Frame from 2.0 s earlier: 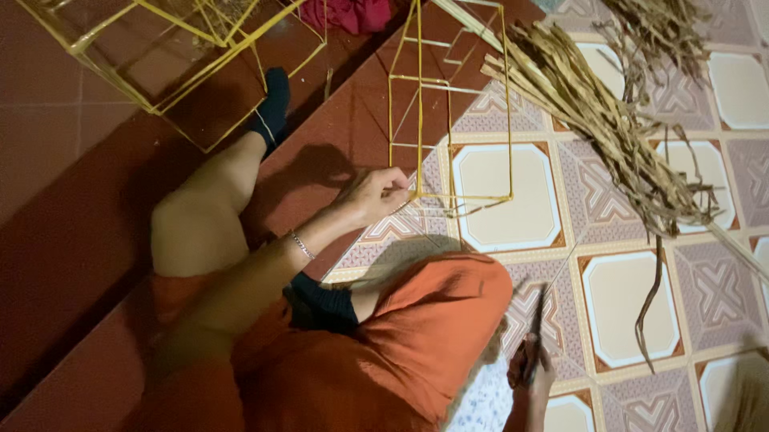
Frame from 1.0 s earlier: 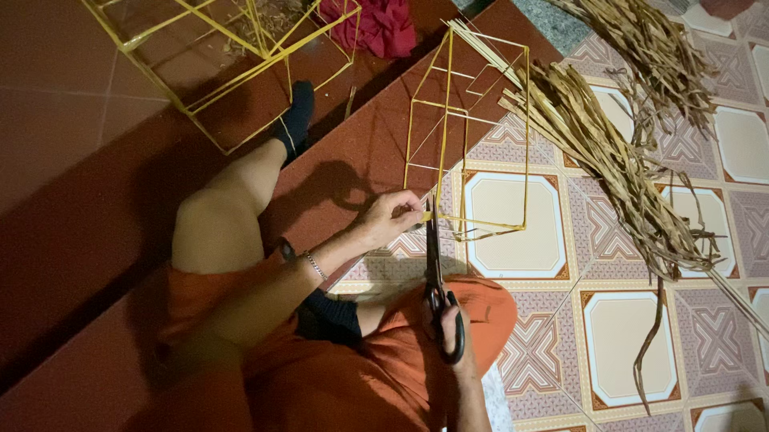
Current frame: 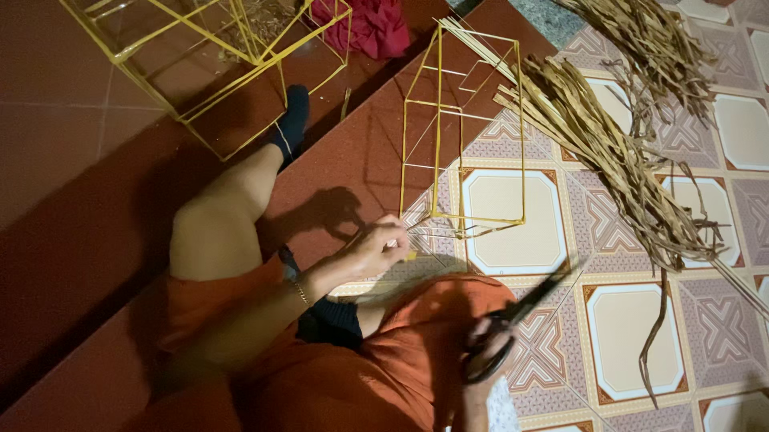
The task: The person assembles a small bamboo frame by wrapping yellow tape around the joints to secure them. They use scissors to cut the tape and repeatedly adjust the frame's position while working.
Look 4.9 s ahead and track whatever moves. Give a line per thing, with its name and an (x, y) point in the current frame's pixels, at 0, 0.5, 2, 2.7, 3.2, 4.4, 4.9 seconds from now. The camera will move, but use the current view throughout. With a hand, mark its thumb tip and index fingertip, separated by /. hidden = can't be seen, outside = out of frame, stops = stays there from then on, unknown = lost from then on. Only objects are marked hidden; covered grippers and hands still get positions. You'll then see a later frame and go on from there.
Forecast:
black scissors: (507, 322) (518, 341) (560, 365) stops
roll of yellow tape: (394, 250) (415, 229) (429, 99) (448, 239) (453, 243) (435, 225) (376, 195)
left hand: (405, 250)/(399, 253) (423, 225)/(417, 229) (398, 49)/(411, 52) (457, 240)/(467, 233) (449, 268)/(467, 219) (447, 234)/(465, 206) (412, 202)/(399, 192)
right hand: (501, 334)/(488, 316) (498, 353)/(519, 354) (534, 197)/(518, 198) (492, 251)/(497, 239) (503, 240)/(508, 241) (529, 205)/(556, 200) (529, 204)/(544, 206)

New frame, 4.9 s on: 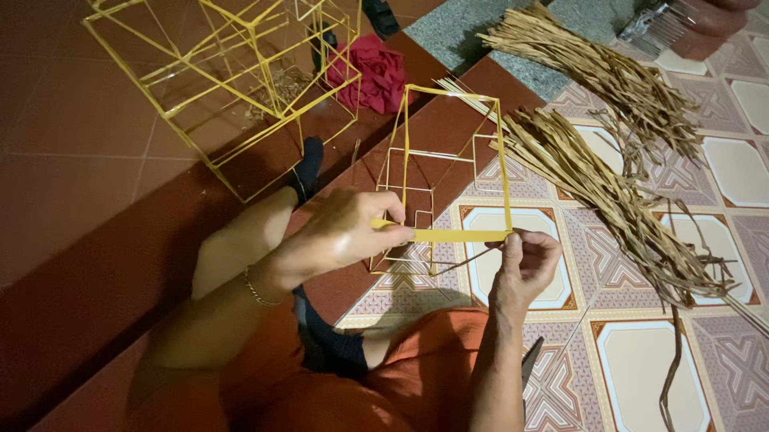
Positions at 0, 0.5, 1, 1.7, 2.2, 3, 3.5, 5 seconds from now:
roll of yellow tape: (375, 228) (360, 218) (347, 210) hidden hidden hidden hidden hidden
left hand: (406, 232)/(395, 225) (396, 218)/(397, 214) (400, 234)/(396, 228) (410, 235)/(403, 232) (418, 237)/(409, 235) stops
right hand: (514, 235)/(527, 236) (509, 236)/(514, 233) (497, 242)/(493, 232) (498, 229)/(506, 229) (503, 218)/(508, 212) (509, 185)/(511, 193) (503, 162)/(506, 156) (500, 120)/(503, 120)

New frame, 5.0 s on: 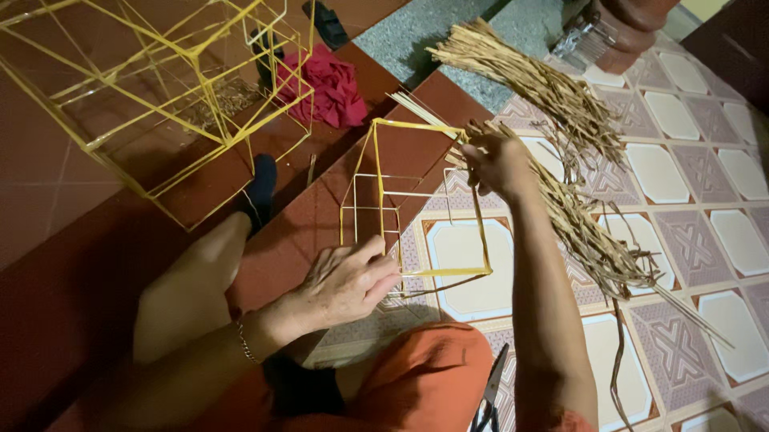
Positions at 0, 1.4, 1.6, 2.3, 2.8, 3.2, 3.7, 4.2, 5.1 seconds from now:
black scissors: (490, 394) (490, 394) (490, 394) (494, 409) (529, 409) (442, 385) (420, 348) (413, 338) (507, 421)
roll of yellow tape: hidden hidden (349, 250) (372, 268) hidden hidden hidden hidden (357, 320)
left hand: (396, 278)/(387, 275) (401, 275)/(382, 274) (409, 272)/(388, 272) (391, 274)/(397, 235) (391, 272)/(384, 266) (385, 273)/(382, 271) (385, 273)/(382, 270) (382, 277)/(382, 276) (369, 301)/(370, 302)
right hand: (466, 153)/(468, 152) (471, 260)/(474, 268) (497, 285)/(514, 257) (477, 418)/(499, 414) (525, 402)/(510, 391) (458, 409)/(427, 373) (450, 380)/(421, 338) (421, 356)/(421, 325) (496, 416)/(518, 416)

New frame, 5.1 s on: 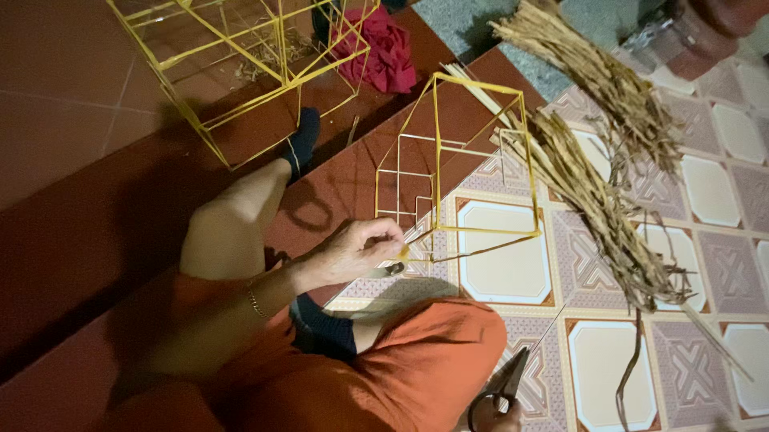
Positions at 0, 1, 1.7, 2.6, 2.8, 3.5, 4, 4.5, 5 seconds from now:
black scissors: (502, 391) (504, 371) stops
roll of yellow tape: (384, 264) (408, 274) hidden hidden hidden (388, 111) hidden hidden hidden
left hand: (399, 248)/(399, 249) (407, 289)/(424, 276) (407, 157)/(409, 142) (438, 125)/(446, 124) (444, 123)/(449, 130) (444, 127)/(441, 129) (455, 130)/(448, 137) stops
right hand: (492, 386)/(513, 390) (434, 281)/(438, 282) (511, 158)/(514, 169) (513, 145)/(518, 148) (512, 144)/(516, 145) (502, 145)/(507, 155) (483, 142)/(504, 139) (481, 138)/(501, 138) (461, 142)/(486, 124)

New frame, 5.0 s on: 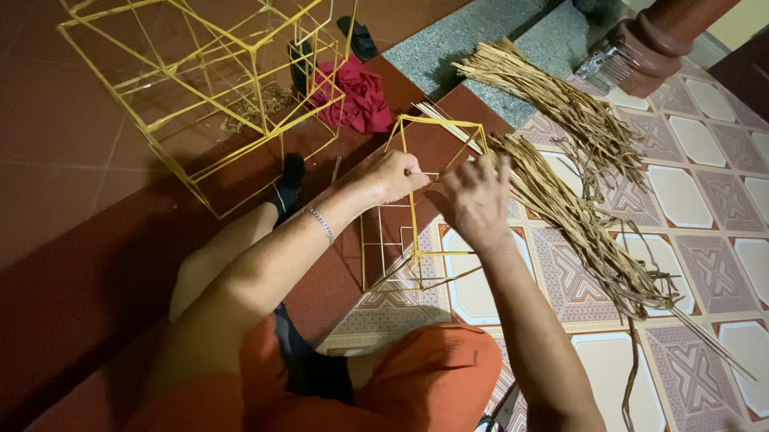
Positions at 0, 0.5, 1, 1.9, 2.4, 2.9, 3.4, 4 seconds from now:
black scissors: (502, 412) (502, 412) (502, 412) (509, 412) (527, 372) (429, 278) (424, 260) (412, 241)
left hand: (425, 178)/(413, 181) (425, 176)/(413, 183) (424, 177)/(407, 192) (394, 184)/(392, 169) (398, 187)/(395, 186) stops
right hand: (425, 191)/(446, 173) (463, 176)/(454, 152) (569, 286)/(572, 282) (494, 421)/(518, 418) (495, 374)/(520, 360) (428, 309)/(456, 273) (425, 292)/(453, 257) (413, 262)/(440, 229)

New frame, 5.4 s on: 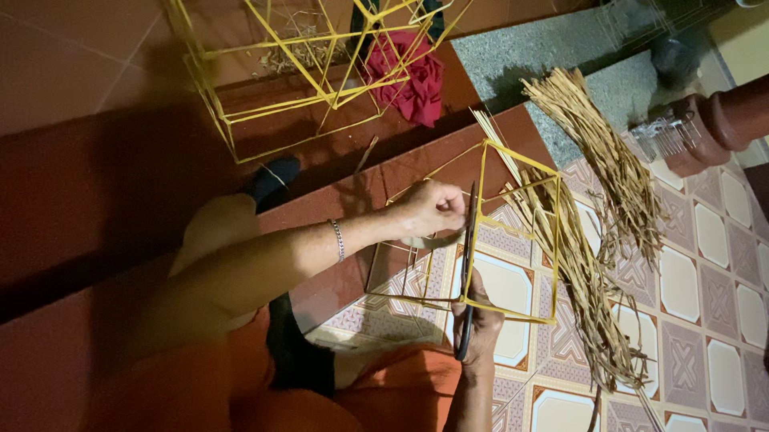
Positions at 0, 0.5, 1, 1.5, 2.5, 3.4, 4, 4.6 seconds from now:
small bamboo frame with yellow tape: (473, 233) (473, 233) (473, 233) (473, 233) (474, 206) (455, 239) stops
black scissors: (466, 278) (460, 336) (469, 415) outside outside stops
roll of yellow tape: (428, 235) (395, 231) (436, 237) (375, 273) (403, 284) (414, 235) (417, 270) (426, 271)
left hand: (454, 225)/(449, 222) (433, 225)/(424, 221) (465, 207)/(461, 205) (406, 273)/(403, 271) (424, 275)/(423, 272) (432, 210)/(432, 210) (430, 274)/(439, 273) (418, 290)/(432, 262)
right hand: (453, 293)/(472, 267) (444, 352)/(468, 318) (457, 408)/(479, 402) outside (428, 318)/(454, 303) (468, 332)/(453, 322) (459, 308)/(470, 298) (461, 282)/(461, 287)

